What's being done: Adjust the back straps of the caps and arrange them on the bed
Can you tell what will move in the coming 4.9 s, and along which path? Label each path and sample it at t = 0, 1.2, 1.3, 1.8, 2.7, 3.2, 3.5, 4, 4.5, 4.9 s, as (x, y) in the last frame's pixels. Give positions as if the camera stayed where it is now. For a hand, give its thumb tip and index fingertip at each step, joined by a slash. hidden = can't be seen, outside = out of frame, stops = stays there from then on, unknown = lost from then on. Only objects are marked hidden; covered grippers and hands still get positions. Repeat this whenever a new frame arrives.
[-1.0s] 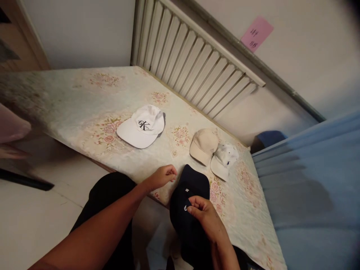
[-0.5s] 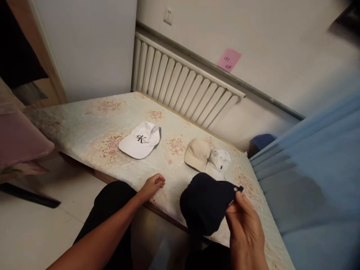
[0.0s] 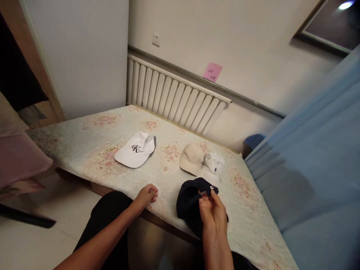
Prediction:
navy baseball cap: (196, 202) (197, 206) (197, 205) (196, 208) (195, 210) (194, 211) (193, 210) (192, 211) stops
left hand: (157, 192)/(157, 192) (184, 200)/(181, 197) (184, 200)/(181, 198) (180, 204)/(181, 203) (180, 201)/(177, 205) (178, 203)/(176, 207) (178, 203)/(175, 207) (177, 204)/(174, 208) (177, 206)/(174, 209) (177, 210)/(174, 212)
right hand: (210, 189)/(214, 188) (191, 199)/(192, 193) (192, 199)/(192, 192) (187, 203)/(191, 200) (187, 206)/(192, 212) (184, 208)/(191, 214) (182, 207)/(189, 214) (182, 207)/(188, 214) (180, 209)/(185, 207) (179, 212)/(182, 210)

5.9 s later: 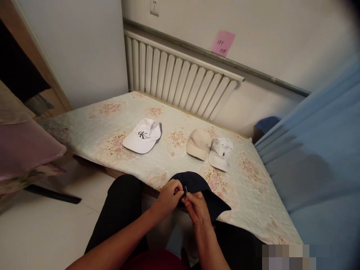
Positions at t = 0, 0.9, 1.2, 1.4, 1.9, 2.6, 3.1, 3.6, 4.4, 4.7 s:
navy baseball cap: (199, 194) (198, 194) (198, 193) (198, 193) (201, 196) (205, 202) (204, 211) (207, 211) (206, 189) (211, 187)
left hand: (181, 192)/(182, 193) (180, 195)/(184, 194) (180, 195)/(183, 193) (180, 195)/(184, 193) (184, 194)/(187, 193) (181, 196)/(186, 182) (186, 199)/(196, 183) (191, 198)/(201, 182) (209, 204)/(211, 192) (215, 179)/(220, 187)
right hand: (187, 193)/(189, 192) (186, 192)/(189, 186) (185, 191)/(188, 186) (185, 190)/(189, 186) (188, 188)/(187, 191) (197, 193)/(200, 197) (211, 201)/(212, 197) (217, 203)/(219, 200) (217, 190)/(218, 190) (220, 185)/(217, 186)

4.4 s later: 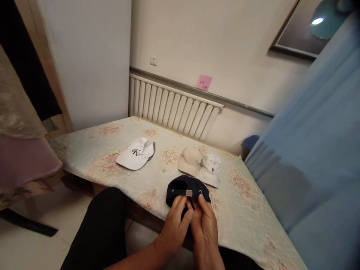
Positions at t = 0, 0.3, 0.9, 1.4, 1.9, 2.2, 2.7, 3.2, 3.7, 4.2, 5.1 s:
navy baseball cap: (188, 195) (193, 192) (191, 191) (195, 189) (193, 188) (192, 190) (194, 190) (196, 189) (191, 190) stops
left hand: (191, 209)/(193, 198) (195, 183)/(200, 192) (194, 184)/(187, 190) (189, 181)/(190, 180) (185, 182)/(187, 178) (187, 184)/(190, 181) (186, 184)/(187, 179) (180, 181)/(183, 176) (182, 184)/(184, 179) (181, 184)/(185, 180) (182, 184)/(187, 180)
right hand: (198, 194)/(200, 195) (200, 190)/(199, 192) (198, 185)/(193, 191) (207, 187)/(198, 183) (208, 189)/(200, 183) (205, 192)/(197, 185) (208, 193)/(203, 185) (203, 191)/(203, 185) (205, 191)/(202, 184) (203, 192)/(202, 184) (203, 194)/(202, 185)

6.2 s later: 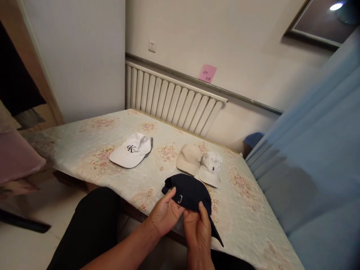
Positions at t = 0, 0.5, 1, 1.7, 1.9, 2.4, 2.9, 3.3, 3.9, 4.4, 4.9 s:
left hand: (177, 187)/(183, 182) (179, 189)/(183, 183) (178, 189)/(183, 181) (183, 195)/(186, 184) (181, 192)/(184, 182) (182, 195)/(186, 184) (185, 199)/(191, 192) (182, 196)/(189, 190) (179, 194)/(185, 186) stops
right hand: (201, 199)/(201, 189) (201, 200)/(201, 189) (202, 201)/(201, 190) (208, 200)/(200, 190) (210, 200)/(201, 190) (210, 201)/(202, 190) (208, 202)/(197, 193) (207, 203)/(197, 193) (206, 202)/(198, 191) stops

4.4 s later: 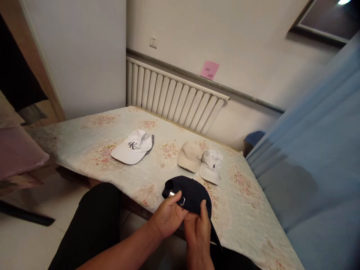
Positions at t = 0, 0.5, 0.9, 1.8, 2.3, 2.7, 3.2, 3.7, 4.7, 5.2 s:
left hand: (182, 190)/(188, 183) (183, 192)/(188, 183) (183, 192)/(190, 188) (181, 191)/(189, 188) stops
right hand: (206, 198)/(199, 188) (204, 198)/(198, 188) (200, 199)/(194, 190) (202, 199)/(194, 191) (199, 199)/(194, 192) (202, 198)/(195, 191) (200, 199)/(195, 191) stops

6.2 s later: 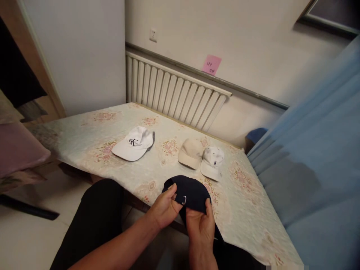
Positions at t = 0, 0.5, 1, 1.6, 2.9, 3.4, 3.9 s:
navy baseball cap: (189, 198) (186, 198) (188, 202) (189, 203) stops
left hand: (178, 183)/(183, 180) (178, 185)/(181, 182) (181, 190)/(185, 184) (179, 189)/(182, 181) (170, 180)/(179, 178) (169, 180)/(175, 179) (174, 183)/(178, 181)

